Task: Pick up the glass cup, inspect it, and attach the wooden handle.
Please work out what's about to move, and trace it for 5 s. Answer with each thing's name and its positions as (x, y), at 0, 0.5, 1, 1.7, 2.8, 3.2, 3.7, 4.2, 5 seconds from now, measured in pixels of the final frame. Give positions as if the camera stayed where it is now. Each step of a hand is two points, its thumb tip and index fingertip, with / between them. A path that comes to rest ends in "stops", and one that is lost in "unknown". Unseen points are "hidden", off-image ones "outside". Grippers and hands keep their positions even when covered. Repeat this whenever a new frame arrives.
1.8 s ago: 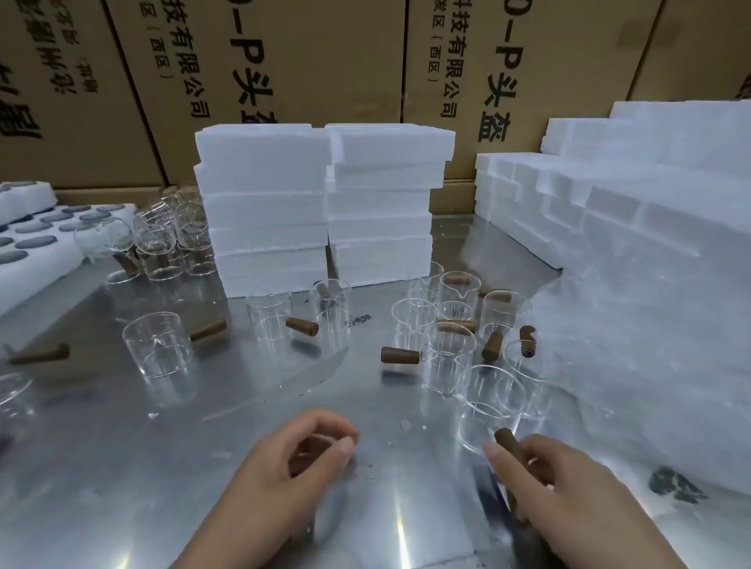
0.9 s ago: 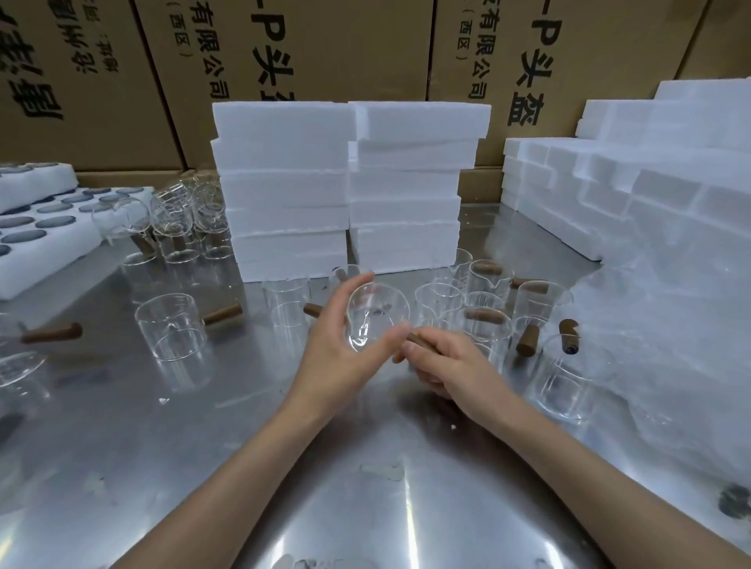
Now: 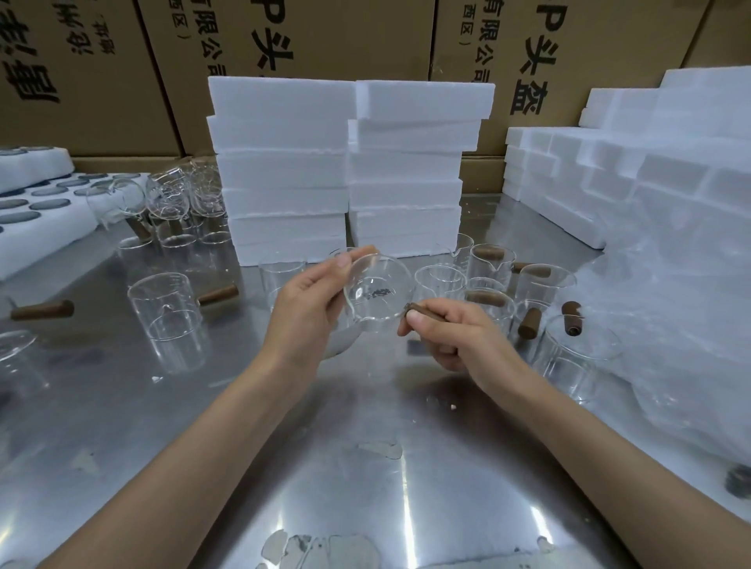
glass cup with wooden handle: (379, 291) (385, 288) (378, 293) (372, 295) (398, 277) (388, 276) (378, 288) (374, 312) (380, 285)
left hand: (353, 262)/(372, 255) (399, 316)/(384, 248) (416, 308)/(382, 251) (413, 287)/(384, 245) (366, 263)/(389, 234) (415, 318)/(393, 237) (390, 262)/(368, 234) (406, 304)/(388, 271) (417, 306)/(365, 230)
right hand: (406, 314)/(403, 334) (411, 309)/(405, 331) (408, 306)/(407, 337) (403, 304)/(383, 352) (435, 293)/(418, 328) (419, 295)/(405, 334) (405, 301)/(404, 317) (396, 310)/(424, 343) (439, 264)/(421, 278)

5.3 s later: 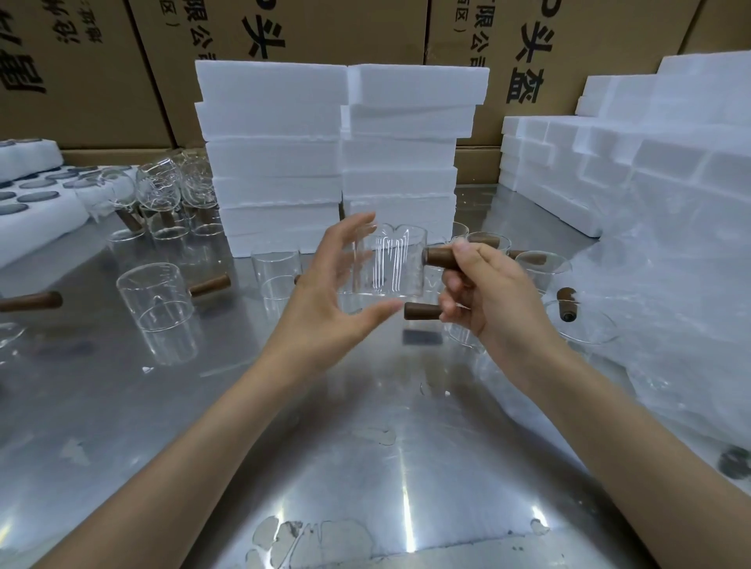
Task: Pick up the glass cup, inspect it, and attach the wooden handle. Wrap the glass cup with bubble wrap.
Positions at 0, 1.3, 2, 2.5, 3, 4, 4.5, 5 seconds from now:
glass cup with wooden handle: (391, 263) (413, 266) (391, 254) (406, 255) (388, 269) (401, 343) stops
bubble wrap bag: hidden hidden hidden hidden hidden hidden (656, 244) (679, 111)
left hand: (412, 307)/(377, 214) (401, 290)/(392, 218) (403, 285)/(372, 207) (429, 294)/(371, 220) (390, 297)/(372, 227) (419, 393)/(414, 300) (426, 386)/(419, 304) (434, 374)/(420, 291)
right hand: (452, 238)/(430, 254) (390, 277)/(406, 259) (422, 255)/(401, 248) (422, 258)/(400, 254) (448, 235)/(448, 221) (451, 258)/(437, 270) (665, 295)/(673, 272) (667, 148)/(668, 164)

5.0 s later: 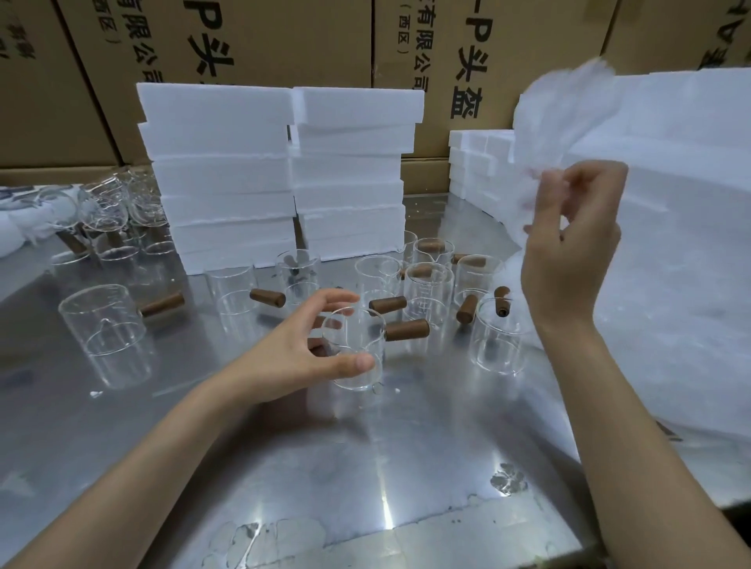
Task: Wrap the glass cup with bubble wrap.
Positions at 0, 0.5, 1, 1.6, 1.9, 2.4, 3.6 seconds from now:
glass cup with wooden handle: (353, 346) (356, 347) (356, 347) (356, 347) (359, 342) (386, 233) (348, 295)
bubble wrap bag: (561, 135) (297, 236) (300, 242) (285, 272) (294, 282) (312, 284) (331, 256)
left hand: (375, 371)/(366, 296) (307, 249)/(281, 225) (237, 250)/(259, 249) (287, 296)/(308, 266) (283, 326)/(318, 306) (290, 272)/(288, 285) (288, 242)/(292, 236)
right hand: (555, 165)/(558, 178) (398, 295)/(358, 306) (377, 285)/(369, 268) (373, 293)/(404, 330) (381, 286)/(401, 345) (404, 237)/(413, 285) (389, 259)/(408, 300)

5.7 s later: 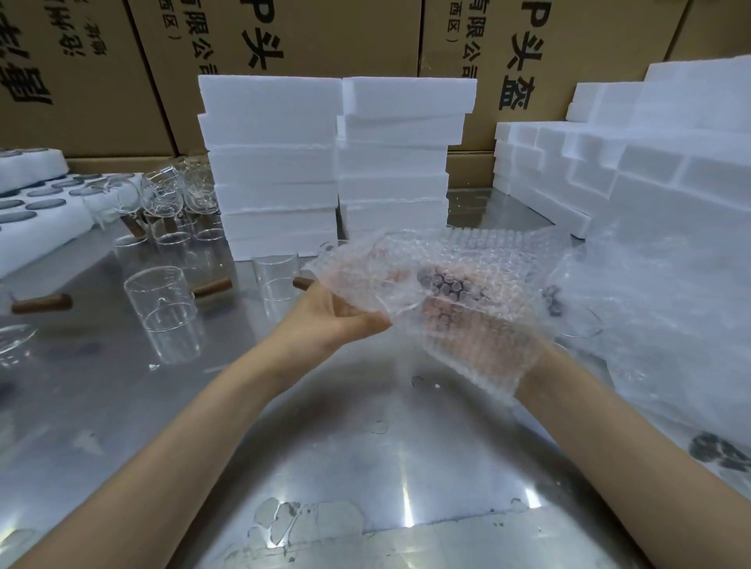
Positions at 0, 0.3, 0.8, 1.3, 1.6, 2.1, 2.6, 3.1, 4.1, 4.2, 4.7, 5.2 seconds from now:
glass cup with wooden handle: (391, 276) (394, 280) (399, 287) (370, 287) (348, 282) (368, 307) (386, 329) (373, 332) (389, 337) (381, 336) (396, 343) (425, 327)
bubble wrap bag: (452, 296) (456, 297) (463, 299) (429, 295) (376, 260) (410, 256) (422, 307) (374, 290) (389, 332) (382, 331) (396, 340) (425, 325)
left hand: (379, 325)/(384, 308) (392, 341)/(345, 231) (406, 328)/(390, 235) (397, 323)/(370, 260) (354, 271)/(341, 265) (378, 311)/(385, 290) (397, 361)/(414, 299) (387, 319)/(386, 267) (415, 345)/(365, 354) (404, 331)/(376, 338) (413, 345)/(387, 350) (408, 307)/(411, 302)

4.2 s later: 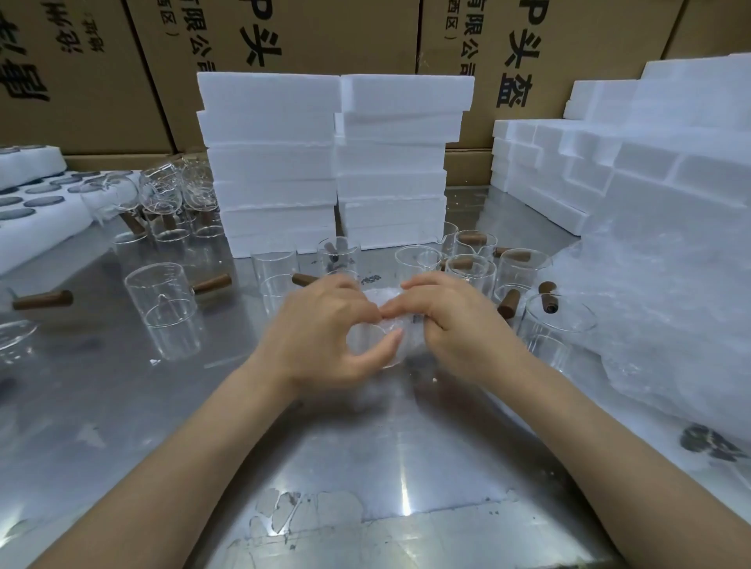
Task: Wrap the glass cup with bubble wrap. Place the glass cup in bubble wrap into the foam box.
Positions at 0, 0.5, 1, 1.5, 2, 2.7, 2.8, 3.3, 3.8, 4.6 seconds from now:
glass cup with wooden handle: (379, 331) (394, 337) (423, 322) (434, 320) (434, 320) (434, 320) (434, 320) hidden hidden (503, 230)
bubble wrap bag: (380, 326) (394, 335) (423, 321) (429, 327) (429, 327) (429, 327) (429, 327) (429, 327) (429, 327) (495, 232)
white foam box lid: (407, 93) (407, 93) (407, 93) (407, 93) (407, 93) (424, 79) (401, 113) (300, 271) (306, 282) (270, 231)
white foam box base: (401, 128) (401, 128) (401, 128) (401, 128) (403, 126) (418, 123) (395, 155) (298, 314) (313, 315) (313, 315)
left hand: (402, 326)/(375, 333) (411, 339)/(385, 345) (406, 302)/(409, 298) (362, 154)/(333, 137) (386, 144)/(355, 119) (366, 141)/(338, 105) (344, 175)/(306, 145) (258, 348)/(218, 329) (276, 371)/(207, 325) (229, 261)/(251, 241)
right hand: (429, 311)/(378, 305) (408, 330)/(376, 303) (460, 300)/(422, 291) (483, 146)/(479, 128) (458, 140)/(472, 121) (482, 161)/(485, 121) (464, 192)/(467, 150) (424, 297)/(392, 283) (413, 295)/(401, 281) (474, 222)/(497, 181)

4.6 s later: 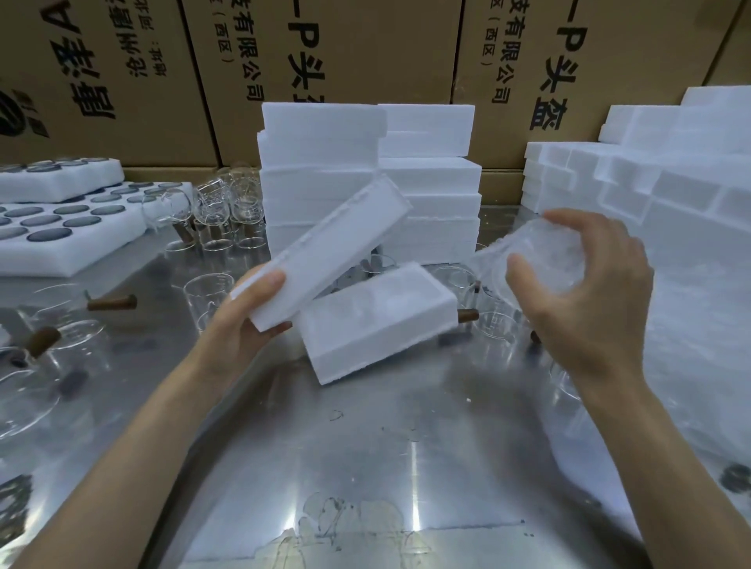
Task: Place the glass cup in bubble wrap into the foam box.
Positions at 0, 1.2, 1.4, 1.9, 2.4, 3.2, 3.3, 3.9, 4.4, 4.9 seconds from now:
bubble wrap bag: (534, 262) (330, 319) (326, 316) hidden hidden hidden hidden hidden hidden hidden
white foam box lid: (322, 252) (273, 225) (295, 234) (370, 277) (376, 301) (376, 306) (378, 302) (567, 162) (555, 226) (552, 228)
white foam box base: (377, 323) (377, 323) (377, 323) (377, 323) (377, 323) (399, 356) (404, 352) (583, 188) (559, 243) (563, 242)
left hand: (286, 279)/(303, 260) (239, 260)/(260, 247) (261, 266)/(282, 253) (341, 316)/(326, 267) (354, 333)/(340, 279) (339, 320)/(347, 316) (337, 311)/(350, 306) (544, 134)/(524, 164) (539, 215)/(519, 224) (525, 224)/(496, 205)
right hand: (516, 254)/(539, 215) (312, 323)/(318, 284) (308, 321)/(319, 284) (460, 218)/(437, 215) (433, 269)/(429, 258) (425, 275)/(435, 265) (432, 276)/(439, 264) (622, 135)/(622, 129) (591, 221)/(594, 220) (540, 245)/(549, 216)

